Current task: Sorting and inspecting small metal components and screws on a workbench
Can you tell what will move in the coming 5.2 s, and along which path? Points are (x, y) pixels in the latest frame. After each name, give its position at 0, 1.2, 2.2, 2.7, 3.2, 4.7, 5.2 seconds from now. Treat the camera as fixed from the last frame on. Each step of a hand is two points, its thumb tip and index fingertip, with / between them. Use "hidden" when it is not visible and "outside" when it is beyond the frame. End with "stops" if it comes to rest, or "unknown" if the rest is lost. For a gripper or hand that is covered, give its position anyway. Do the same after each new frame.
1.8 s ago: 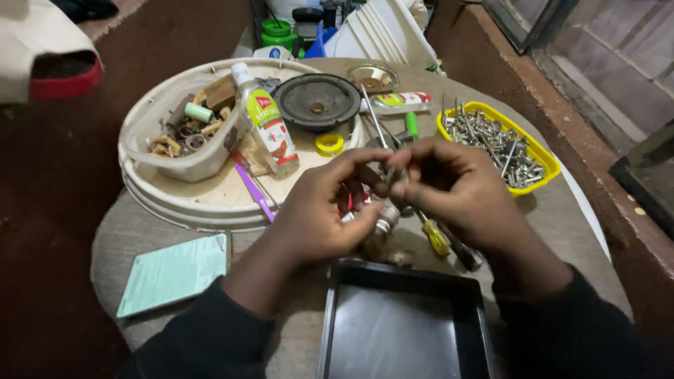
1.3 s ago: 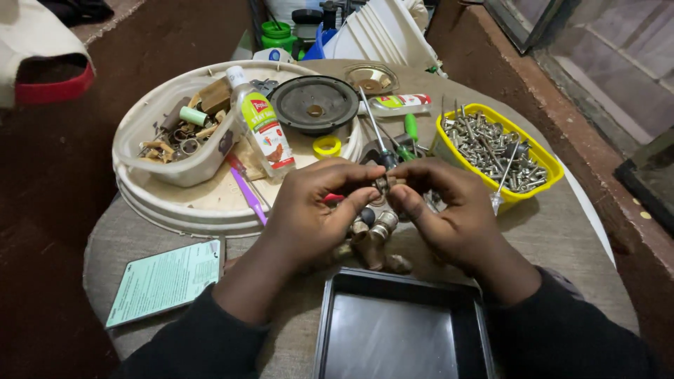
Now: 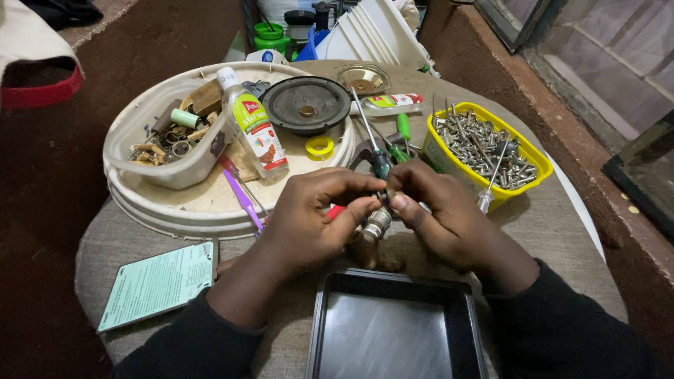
left hand: (377, 197)/(384, 184) (379, 193)/(385, 184) (376, 194)/(378, 179) (372, 194)/(373, 179) (380, 209)/(383, 193) (368, 189)/(368, 173) (373, 192)/(370, 176)
right hand: (396, 193)/(383, 190) (391, 177)/(399, 222) (389, 190)/(383, 188) (388, 192)/(378, 187) (403, 181)/(387, 197) (399, 194)/(385, 202) (391, 177)/(376, 175)

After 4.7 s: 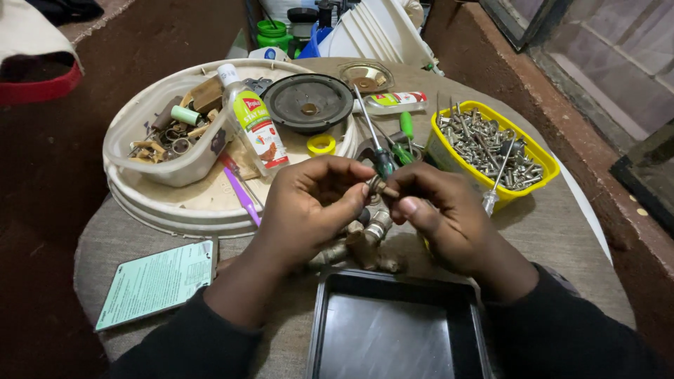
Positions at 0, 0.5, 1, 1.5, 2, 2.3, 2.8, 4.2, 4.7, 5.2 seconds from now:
small brass valve stem with washer: (381, 187) (382, 183) (393, 194) (385, 187) (386, 193) (394, 197) (382, 191) (372, 216) (385, 219) (386, 199)
left hand: (370, 189)/(370, 172) (375, 192)/(372, 176) (384, 198)/(383, 190) (379, 192)/(380, 178) (380, 201)/(378, 189) (389, 206)/(385, 192) (376, 192)/(374, 179) (374, 223)/(370, 227) (385, 211)/(381, 239) (385, 219)/(383, 212)
right hand: (402, 194)/(388, 202) (394, 177)/(379, 175) (404, 176)/(396, 211) (400, 177)/(386, 194) (394, 198)/(380, 195) (406, 183)/(407, 221) (398, 188)/(393, 219) (380, 216)/(382, 225) (392, 215)/(383, 223) (399, 189)/(395, 204)

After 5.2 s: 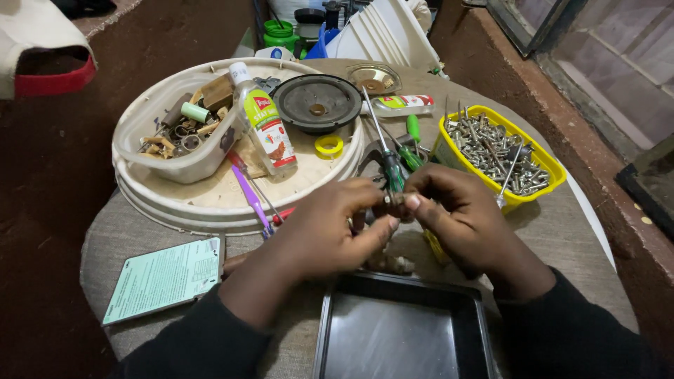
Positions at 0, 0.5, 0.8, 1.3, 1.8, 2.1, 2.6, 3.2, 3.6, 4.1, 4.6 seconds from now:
small brass valve stem with washer: (395, 201) (396, 191) (396, 180) (391, 190) (396, 196) (396, 204) (394, 203) (390, 213) (389, 213) (390, 211) (394, 217)
left hand: (394, 221)/(391, 214) (389, 195)/(390, 178) (383, 186)/(388, 173) (382, 196)/(388, 180) (385, 204)/(391, 191) (388, 211)/(390, 202) (390, 212)/(388, 206) (391, 225)/(374, 226) (385, 222)/(368, 230) (385, 215)/(366, 222) (395, 223)/(370, 230)
right hand: (409, 192)/(404, 206) (419, 202)/(403, 183) (401, 199)/(408, 179) (396, 203)/(395, 184) (401, 208)/(400, 197) (400, 208)/(408, 218) (403, 199)/(415, 221) (394, 204)/(414, 233) (391, 215)/(397, 227) (402, 192)/(403, 221) (398, 224)/(397, 222)

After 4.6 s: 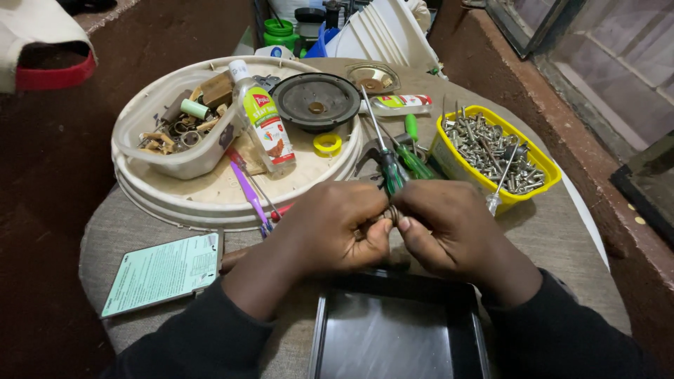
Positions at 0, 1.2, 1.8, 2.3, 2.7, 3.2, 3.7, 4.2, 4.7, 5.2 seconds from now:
small brass valve stem with washer: (393, 215) (389, 213) (395, 217) (421, 300) stops
clear-handled screwdriver: (497, 195) (497, 195) (497, 195) (497, 195) (497, 195) (497, 195) (497, 195) (497, 195) (532, 204) (496, 189)
left hand: (394, 221)/(369, 227) (387, 219)/(365, 226) (395, 220)/(365, 229) (396, 229)/(362, 244) (410, 225)/(387, 225) (408, 219)/(396, 218) (410, 224)/(400, 226) (397, 205)/(393, 194) (401, 208)/(394, 199) (407, 214)/(404, 203)
right hand: (397, 221)/(395, 220) (392, 222)/(389, 210) (397, 209)/(399, 233) (410, 232)/(427, 236) (470, 125)/(466, 97) (483, 160)/(477, 133) (477, 138)/(467, 121) (489, 132)/(490, 110) (516, 148)/(506, 136) (499, 126)/(497, 121)

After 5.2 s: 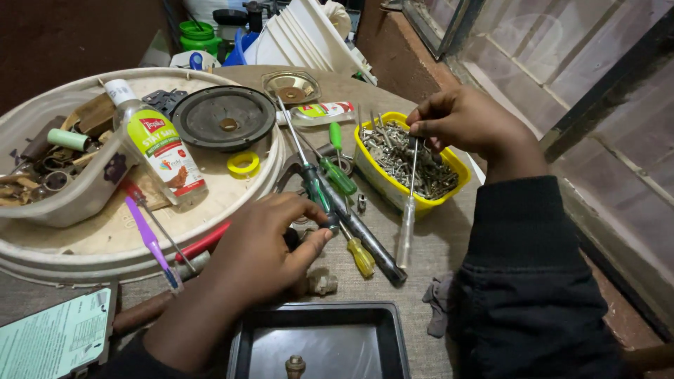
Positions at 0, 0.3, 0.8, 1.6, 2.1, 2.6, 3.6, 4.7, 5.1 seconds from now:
clear-handled screwdriver: (410, 201) (405, 195) (391, 192) (348, 176) (255, 196) (258, 203) (267, 208) (261, 212) (260, 211)
left hand: (327, 235)/(324, 224) (353, 222)/(342, 215) (388, 204)/(387, 222) (351, 182)/(332, 205) (251, 206)/(239, 208) (252, 214)/(236, 215) (264, 211)/(250, 206) (256, 213)/(254, 207) (255, 214)/(256, 206)
right hand: (413, 132)/(412, 127) (407, 132)/(409, 126) (404, 138)/(403, 131) (416, 156)/(406, 135) (431, 165)/(421, 145) (426, 151)/(424, 132) (413, 158)/(405, 145) (429, 149)/(423, 128) (423, 149)/(413, 135)

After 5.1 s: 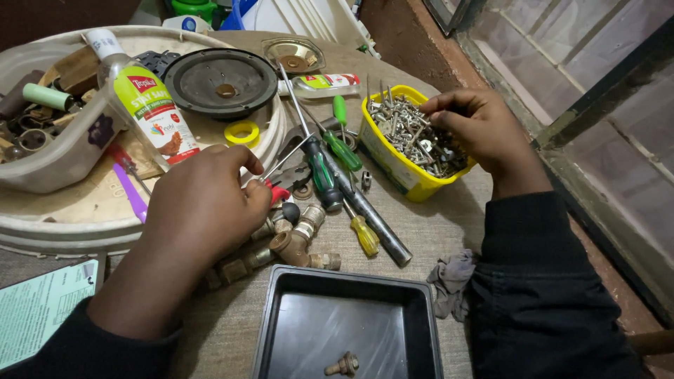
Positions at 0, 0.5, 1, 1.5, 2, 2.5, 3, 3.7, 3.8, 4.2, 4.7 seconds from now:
clear-handled screwdriver: (260, 180) (261, 182) (275, 167) (293, 150) (294, 150) (295, 150) (295, 148) (294, 150) (294, 148) (260, 182) (260, 182)
left hand: (254, 186)/(254, 177) (259, 184)/(260, 168) (282, 190)/(283, 171) (308, 196)/(292, 180) (309, 196)/(292, 179) (305, 197)/(287, 178) (304, 197)/(289, 178) (304, 199)/(289, 175) (306, 196)/(294, 174) (388, 155)/(392, 129) (405, 134)/(399, 116)
right hand: (432, 124)/(422, 108) (420, 133)/(427, 101) (423, 126)/(424, 110) (428, 127)/(439, 104) (431, 103)/(433, 89) (427, 125)/(431, 98) (435, 101)/(437, 91) (416, 137)/(416, 103) (416, 126)/(417, 99) (417, 116)/(412, 101) (417, 132)/(417, 107)

